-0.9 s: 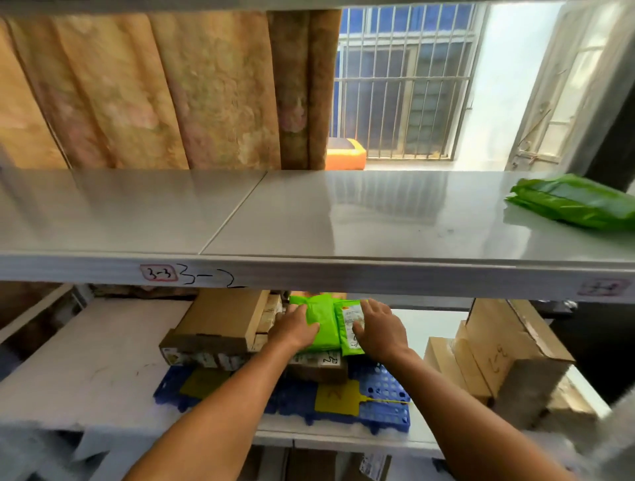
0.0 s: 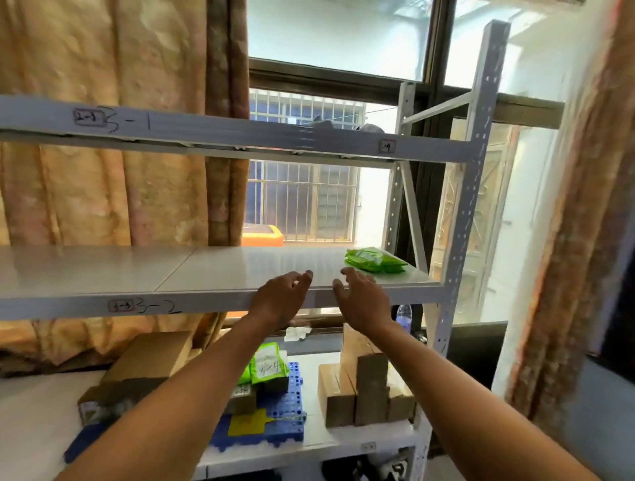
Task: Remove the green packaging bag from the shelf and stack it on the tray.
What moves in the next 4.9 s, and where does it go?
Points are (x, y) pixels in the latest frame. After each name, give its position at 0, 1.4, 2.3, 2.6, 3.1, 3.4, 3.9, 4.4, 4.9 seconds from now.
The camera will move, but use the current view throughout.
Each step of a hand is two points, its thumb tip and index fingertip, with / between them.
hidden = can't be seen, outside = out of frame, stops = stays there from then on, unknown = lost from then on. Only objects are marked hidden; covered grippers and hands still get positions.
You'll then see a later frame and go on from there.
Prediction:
green mailer bag with narrow label: (375, 256) (357, 255) (230, 287) (202, 362) (204, 407) (224, 358) (233, 372) stops
green mailer bag with large label: (375, 266) hidden (277, 271) (253, 341) (270, 394) (271, 362) (268, 373) (268, 364) (270, 370)
left hand: (310, 272)/(305, 293) (351, 268)/(347, 254) (214, 285)/(222, 275) (178, 379)/(195, 356) (182, 418)/(189, 408) (208, 363)/(206, 358) (226, 354)/(225, 355) (225, 362)/(213, 355) (223, 362)/(205, 373)
right hand: (335, 281)/(340, 272) (378, 248)/(376, 245) (293, 271)/(288, 261) (262, 327)/(250, 323) (284, 383)/(278, 385) (287, 359)/(280, 356) (279, 357)/(280, 355) (277, 344)/(276, 351) (286, 349)/(276, 365)

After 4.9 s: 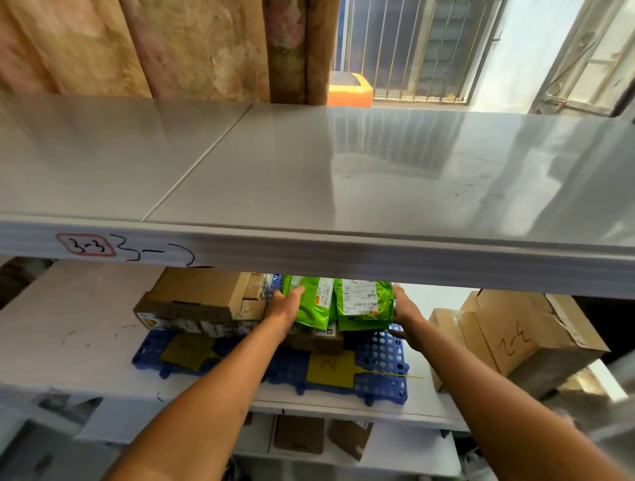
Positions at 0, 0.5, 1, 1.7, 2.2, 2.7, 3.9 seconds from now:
green mailer bag with narrow label: (311, 300) (319, 303) (320, 296) (320, 288) stops
green mailer bag with large label: (363, 300) (368, 306) (372, 299) (372, 288) stops
left hand: (301, 285)/(278, 291) (309, 281)/(292, 283) (299, 283)/(290, 284) (318, 332)/(291, 284) (301, 325)/(283, 301) (284, 357)/(281, 338) (294, 355)/(289, 345)
right hand: (391, 283)/(374, 299) (388, 299)/(380, 304) (400, 289)/(384, 300) (379, 311)/(382, 307) (411, 318)/(405, 319) (392, 337)/(401, 337) (404, 337)/(407, 339)

